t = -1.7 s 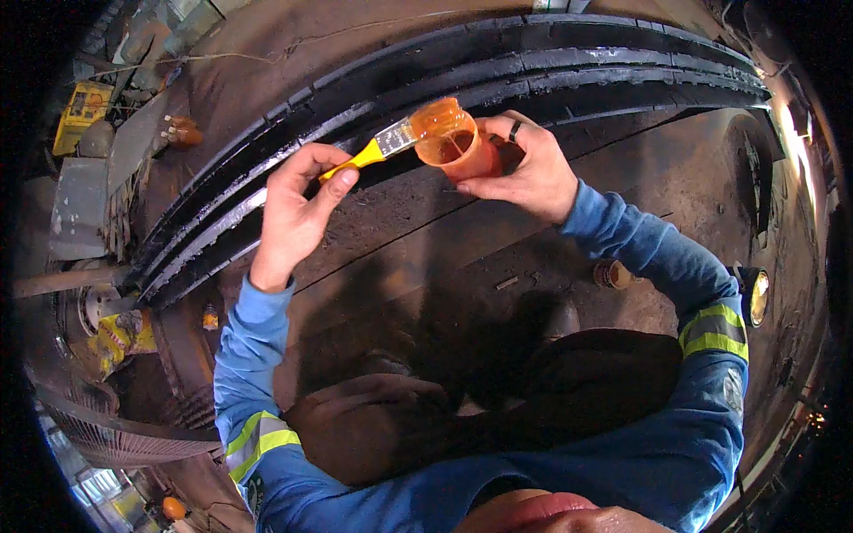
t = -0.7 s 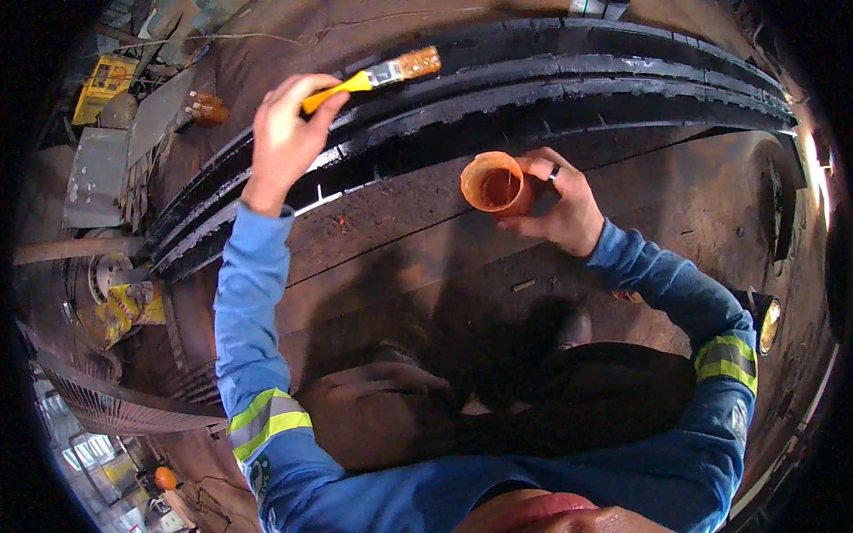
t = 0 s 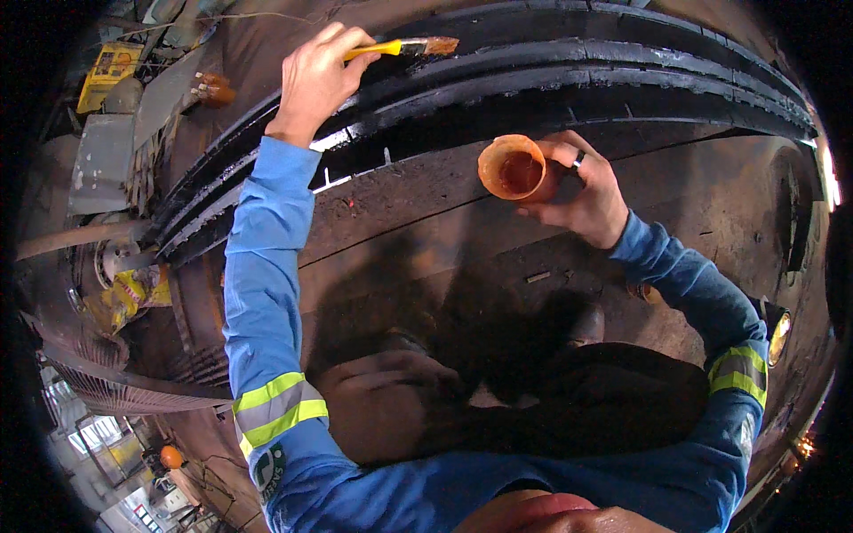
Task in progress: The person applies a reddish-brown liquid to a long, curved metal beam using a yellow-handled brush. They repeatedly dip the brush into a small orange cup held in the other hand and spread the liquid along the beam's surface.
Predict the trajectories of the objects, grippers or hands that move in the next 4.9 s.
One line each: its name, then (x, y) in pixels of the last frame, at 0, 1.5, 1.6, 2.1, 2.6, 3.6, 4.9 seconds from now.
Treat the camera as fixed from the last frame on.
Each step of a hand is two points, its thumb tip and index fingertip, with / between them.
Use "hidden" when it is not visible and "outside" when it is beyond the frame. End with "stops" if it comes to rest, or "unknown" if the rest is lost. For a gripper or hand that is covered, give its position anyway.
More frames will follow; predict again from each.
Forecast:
yellow-handled paintbrush: (397, 48) (275, 103) (257, 108) (280, 94) (311, 90) (304, 77) (358, 66)
small orange plastic cup: (518, 171) (508, 172) (512, 173) (510, 175) (510, 173) (502, 178) (499, 176)
left hand: (369, 57)/(361, 47) (253, 114)/(245, 105) (236, 123)/(231, 115) (263, 110)/(260, 107) (285, 101)/(278, 97) (281, 90)/(277, 90) (336, 69)/(323, 67)
right hand: (527, 212)/(527, 151) (521, 210)/(516, 153) (523, 211)/(516, 153) (521, 215)/(512, 158) (517, 211)/(512, 156) stops

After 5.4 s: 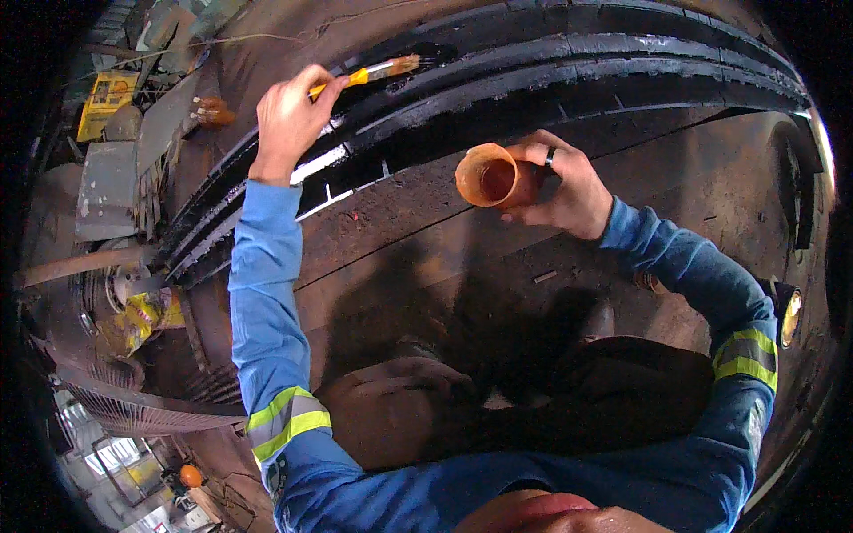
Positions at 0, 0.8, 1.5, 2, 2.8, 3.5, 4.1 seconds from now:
yellow-handled paintbrush: (365, 76) (372, 66) (413, 49) (385, 74) (498, 29) (513, 143) (491, 124)
small orange plastic cup: (496, 177) (485, 186) (488, 186) (498, 184) (516, 173) (538, 148) (538, 140)
left hand: (344, 82)/(327, 85) (352, 70)/(334, 71) (392, 50)/(372, 55) (369, 78)/(349, 78) (485, 29)/(457, 26) (485, 151)/(480, 129) (461, 134)/(447, 117)
right hand: (512, 215)/(502, 156) (505, 219)/(491, 163) (507, 217)/(495, 162) (517, 216)/(503, 163) (529, 208)/(524, 153) (546, 183)/(543, 130) (546, 173)/(548, 120)

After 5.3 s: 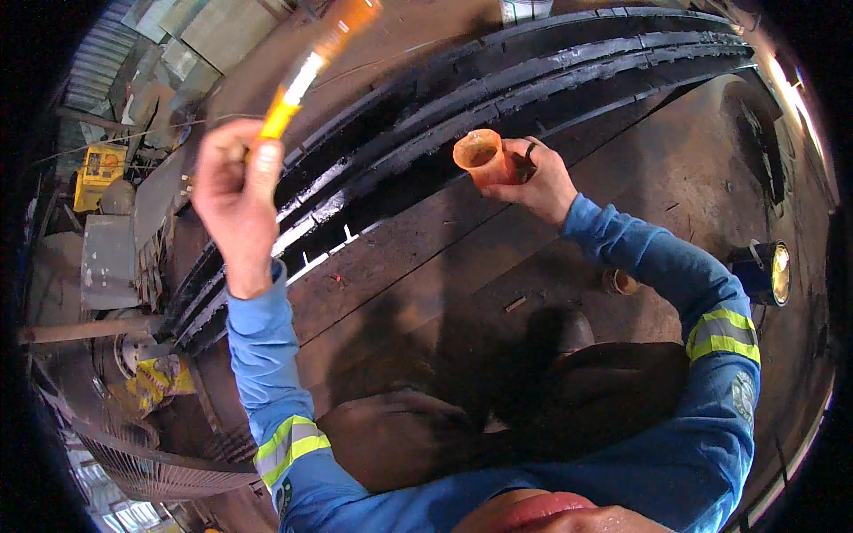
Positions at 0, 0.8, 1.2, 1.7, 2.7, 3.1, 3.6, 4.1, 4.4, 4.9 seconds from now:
yellow-handled paintbrush: (293, 96) (404, 95) (348, 125) (389, 106) (346, 112) (302, 141) (411, 79) (392, 85) (411, 90) (423, 70)
small orange plastic cup: (485, 160) (476, 188) (481, 193) (473, 197) (477, 192) (481, 191) (475, 195) (469, 199) (475, 197) (477, 192)
left hand: (269, 140)/(258, 129) (373, 108)/(361, 104) (326, 133)/(318, 130) (364, 117)/(353, 114) (326, 121)/(316, 119) (283, 155)/(276, 155) (391, 84)/(377, 82) (379, 87)/(364, 85) (393, 95)/(379, 93) (407, 76)/(391, 76)
right hand: (488, 194)/(496, 146) (484, 223)/(478, 173) (488, 227)/(482, 176) (485, 229)/(478, 180) (489, 223)/(480, 174) (493, 224)/(484, 173) (493, 225)/(481, 174) (489, 226)/(476, 176) (492, 226)/(478, 177) (495, 222)/(482, 171)

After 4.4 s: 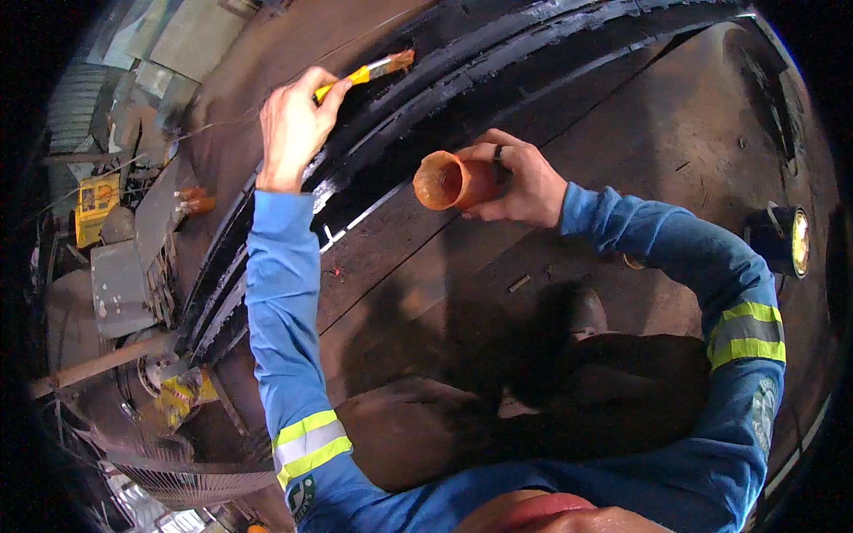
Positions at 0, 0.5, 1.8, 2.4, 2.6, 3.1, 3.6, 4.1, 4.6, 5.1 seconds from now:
yellow-handled paintbrush: (367, 73) (376, 50) (397, 60) (343, 75) (350, 71) (262, 174) (352, 114) (424, 44) (268, 211) (244, 180)
small orange plastic cup: (453, 181) (455, 176) (459, 178) (459, 187) (458, 178) (505, 119) (688, 100) (803, 195) (793, 122) (752, 90)
left hand: (348, 84)/(333, 84) (358, 60)/(343, 63) (379, 71)/(359, 72) (325, 84)/(311, 83) (325, 85)/(314, 83) (242, 188)/(233, 192) (373, 143)/(353, 129) (442, 70)/(420, 61) (252, 224)/(252, 220) (225, 200)/(222, 197)
right hand: (476, 211)/(453, 159) (480, 207)/(458, 151) (482, 209)/(462, 154) (484, 211)/(455, 153) (491, 204)/(455, 144) (531, 156)/(501, 86) (682, 154)/(680, 75) (788, 233)/(810, 176) (793, 174)/(782, 110) (756, 143)/(744, 70)

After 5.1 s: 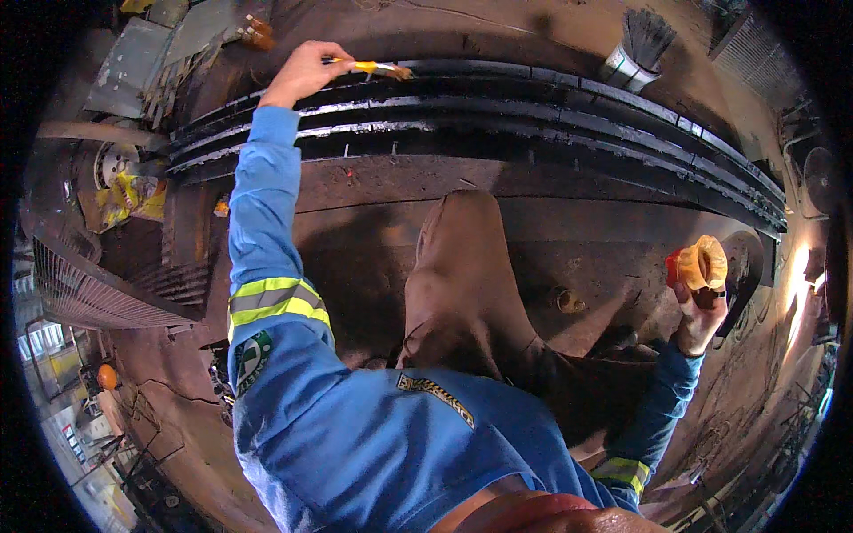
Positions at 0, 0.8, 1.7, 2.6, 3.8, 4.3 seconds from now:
yellow-handled paintbrush: (372, 68) (708, 220) (707, 217) (686, 168) (691, 167) (682, 145)
small orange plastic cup: (697, 265) (706, 269) (690, 211) (682, 191) (683, 202) (721, 192)
left hand: (347, 70)/(343, 64) (675, 197)/(694, 182) (701, 213)/(701, 206) (671, 155)/(662, 166) (677, 156)/(674, 160) (664, 137)/(658, 151)
right hand: (678, 286)/(702, 255) (688, 292)/(716, 259) (686, 233)/(698, 203) (673, 207)/(692, 188) (677, 222)/(687, 198) (714, 201)/(722, 186)

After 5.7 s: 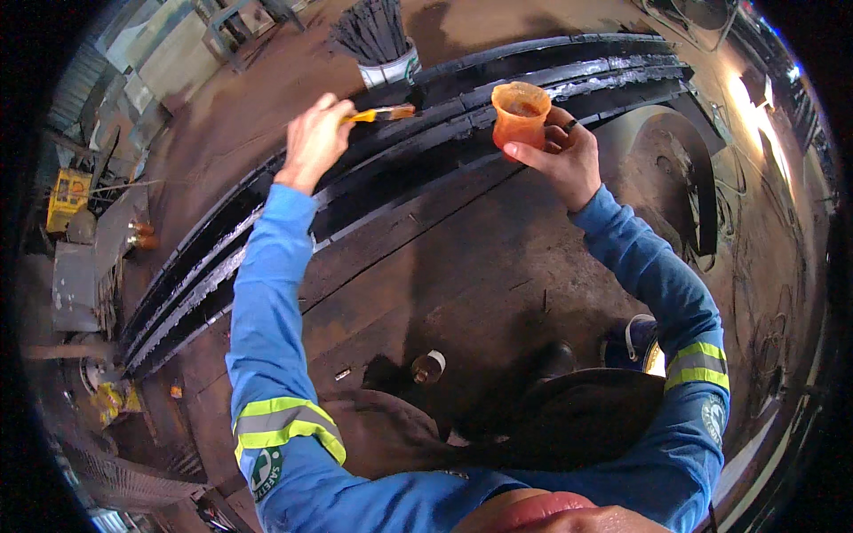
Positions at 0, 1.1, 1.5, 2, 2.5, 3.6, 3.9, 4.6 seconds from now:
yellow-handled paintbrush: (375, 115) (405, 107) (415, 81) (418, 95) (351, 126) (378, 110) (324, 140) (354, 110)
small orange plastic cup: (520, 117) (533, 109) (529, 109) (533, 107) (533, 108) (525, 105) (537, 107) (537, 106)
left hand: (352, 122)/(351, 114) (384, 112)/(384, 107) (394, 94)/(393, 85) (396, 103)/(394, 95) (328, 133)/(329, 123) (350, 122)/(348, 114) (304, 147)/(304, 137) (332, 123)/(326, 113)
right hand: (509, 147)/(530, 108) (516, 139)/(538, 103) (519, 137)/(539, 98) (519, 136)/(540, 97) (518, 136)/(538, 97) (515, 135)/(536, 96) (524, 133)/(543, 98) (524, 133)/(544, 97)

